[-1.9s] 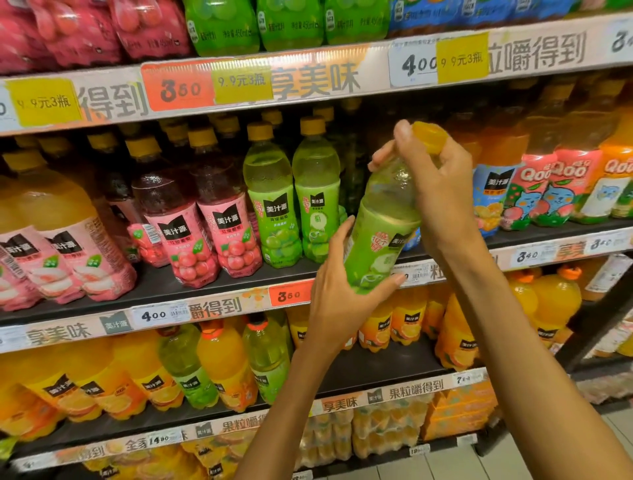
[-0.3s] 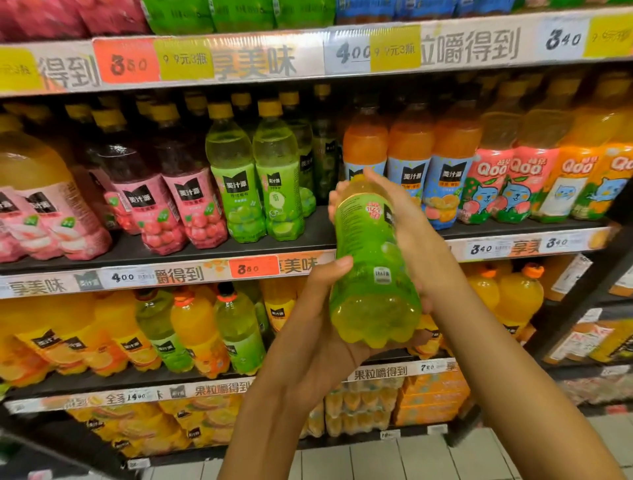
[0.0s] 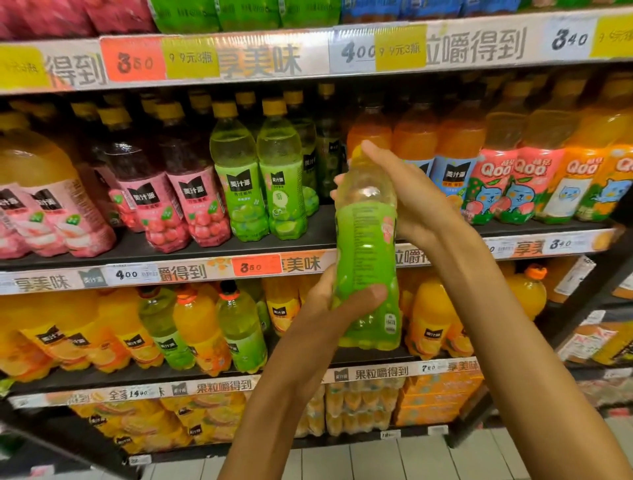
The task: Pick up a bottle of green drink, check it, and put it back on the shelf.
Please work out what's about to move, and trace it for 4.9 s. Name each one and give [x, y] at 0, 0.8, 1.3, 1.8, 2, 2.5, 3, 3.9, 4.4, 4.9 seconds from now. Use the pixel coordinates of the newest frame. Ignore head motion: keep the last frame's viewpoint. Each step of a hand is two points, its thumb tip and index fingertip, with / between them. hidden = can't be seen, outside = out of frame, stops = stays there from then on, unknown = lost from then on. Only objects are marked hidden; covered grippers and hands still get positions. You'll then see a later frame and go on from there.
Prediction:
green drink bottle with yellow cap: [367, 247] [353, 245] [376, 224] [367, 220] [359, 225] [376, 229] [383, 236] [372, 255] [373, 229] [373, 207]
left hand: [386, 291]/[382, 257] [368, 292]/[354, 248] [380, 277]/[373, 250] [340, 253]/[366, 243] [323, 242]/[375, 251] [353, 241]/[378, 255] [358, 247]/[393, 257] [366, 242]/[406, 234] [375, 269]/[395, 260] [383, 280]/[354, 222]
right hand: [359, 144]/[339, 169] [352, 219]/[333, 199] [389, 101]/[365, 129] [376, 117]/[350, 142] [368, 108]/[340, 136] [381, 116]/[361, 148] [381, 133]/[359, 148] [366, 191]/[338, 196] [377, 126]/[344, 136] [411, 123]/[354, 122]

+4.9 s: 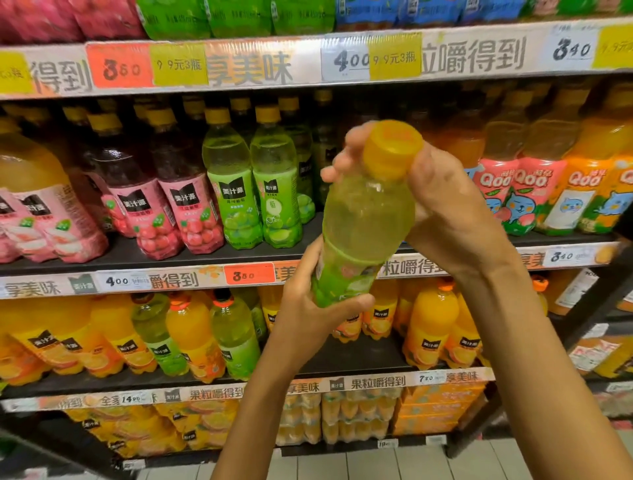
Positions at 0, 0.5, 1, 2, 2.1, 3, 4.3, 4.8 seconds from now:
green drink bottle with yellow cap: [364, 223] [376, 250] [353, 252] [352, 267] [353, 268] [367, 252] [329, 192] [323, 184]
left hand: [375, 296]/[346, 235] [383, 336]/[379, 271] [319, 247]/[389, 282] [323, 253]/[393, 283] [324, 255]/[394, 283] [379, 284]/[387, 276] [341, 247]/[309, 217] [332, 240]/[299, 215]
right hand: [399, 139]/[342, 136] [398, 142]/[331, 168] [365, 135]/[325, 156] [336, 165]/[311, 191] [338, 166]/[313, 192] [377, 166]/[335, 166] [324, 159]/[341, 126] [309, 165]/[333, 136]

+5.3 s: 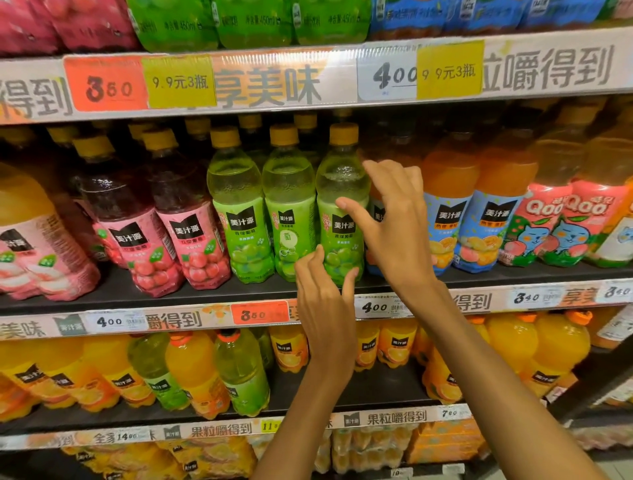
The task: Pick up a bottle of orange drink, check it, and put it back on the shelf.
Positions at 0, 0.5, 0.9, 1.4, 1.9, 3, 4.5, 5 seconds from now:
orange drink bottle with blue label: [377, 208] [377, 208] [377, 208] [398, 223] [412, 296] [503, 332] [485, 339] [470, 330]
left hand: [355, 272]/[321, 252] [355, 266]/[322, 247] [357, 267]/[334, 237] [392, 290]/[355, 245] [434, 373]/[418, 324] [499, 342]/[511, 361] [472, 335]/[557, 379] [495, 338]/[535, 331]
right hand: [338, 199]/[361, 167] [343, 187]/[369, 161] [381, 167]/[417, 147] [391, 182]/[395, 168] [424, 170]/[396, 198] [495, 189]/[495, 228] [462, 199]/[458, 228] [431, 217]/[419, 240]

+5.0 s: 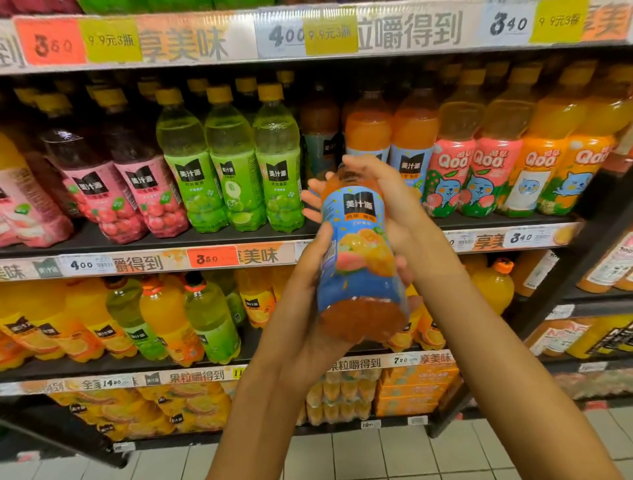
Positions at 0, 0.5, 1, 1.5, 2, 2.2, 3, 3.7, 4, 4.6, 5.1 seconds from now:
orange drink bottle with blue label: [358, 247] [355, 258] [349, 234] [355, 225] [359, 243] [348, 218] [358, 248] [359, 242] [369, 232] [369, 220] [355, 197]
left hand: [339, 230]/[389, 237] [352, 238]/[384, 233] [383, 281]/[367, 248] [375, 283]/[356, 240] [374, 292]/[351, 241] [372, 274]/[345, 239] [389, 287]/[356, 274] [354, 264]/[371, 268] [362, 270]/[380, 265] [357, 253]/[364, 245] [371, 275]/[341, 229]
right hand: [335, 160]/[326, 180] [335, 197]/[333, 208] [322, 149]/[324, 162] [349, 173]/[332, 151] [338, 220]/[335, 213] [333, 175]/[337, 143] [356, 167]/[350, 170] [359, 152]/[345, 161] [384, 136]/[352, 134] [373, 139]/[354, 148] [356, 162]/[347, 136]

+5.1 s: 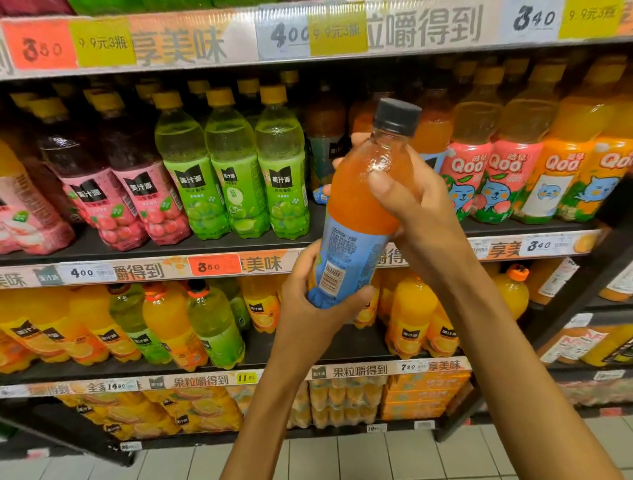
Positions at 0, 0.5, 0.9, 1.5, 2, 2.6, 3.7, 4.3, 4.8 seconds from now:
orange drink bottle with blue label: [363, 210] [367, 249] [360, 228] [351, 233] [351, 255] [355, 235] [362, 239] [363, 238] [362, 221]
left hand: [379, 292]/[347, 241] [375, 310]/[358, 257] [381, 300]/[349, 263] [360, 265]/[377, 277] [331, 247]/[379, 255] [369, 267]/[382, 264] [376, 283]/[359, 228] [331, 249]/[379, 263] [322, 243]/[362, 249]
right hand: [365, 175]/[354, 144] [341, 250]/[325, 190] [350, 179]/[354, 143] [351, 149]/[338, 157] [329, 175]/[322, 197] [340, 156]/[325, 163] [355, 172]/[342, 175] [373, 137]/[341, 155] [362, 129]/[344, 144]

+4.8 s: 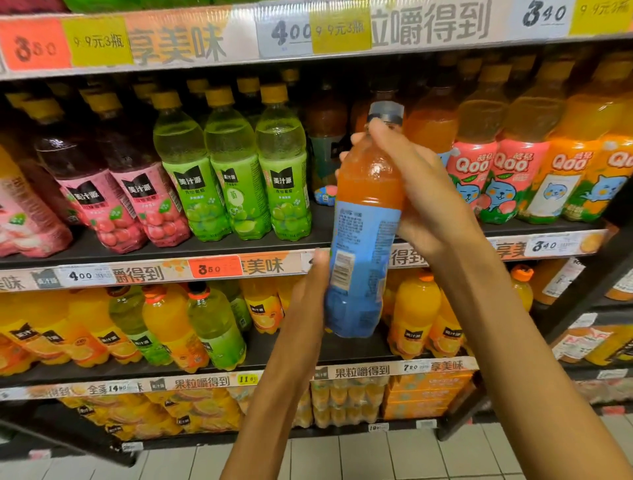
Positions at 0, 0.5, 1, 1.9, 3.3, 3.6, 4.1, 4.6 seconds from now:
orange drink bottle with blue label: [366, 223] [370, 229] [371, 225] [373, 208] [367, 210] [364, 184] [352, 163] [340, 170]
left hand: [325, 245]/[365, 251] [334, 249]/[377, 256] [338, 249]/[387, 256] [392, 277]/[364, 227] [375, 255]/[387, 245] [347, 233]/[345, 209] [369, 226]/[326, 188] [357, 222]/[320, 197]
right hand: [366, 128]/[347, 143] [379, 125]/[341, 148] [376, 116]/[340, 135] [372, 140]/[346, 122] [370, 114]/[346, 130] [367, 103]/[355, 108] [331, 117]/[355, 103] [326, 156]/[353, 110]

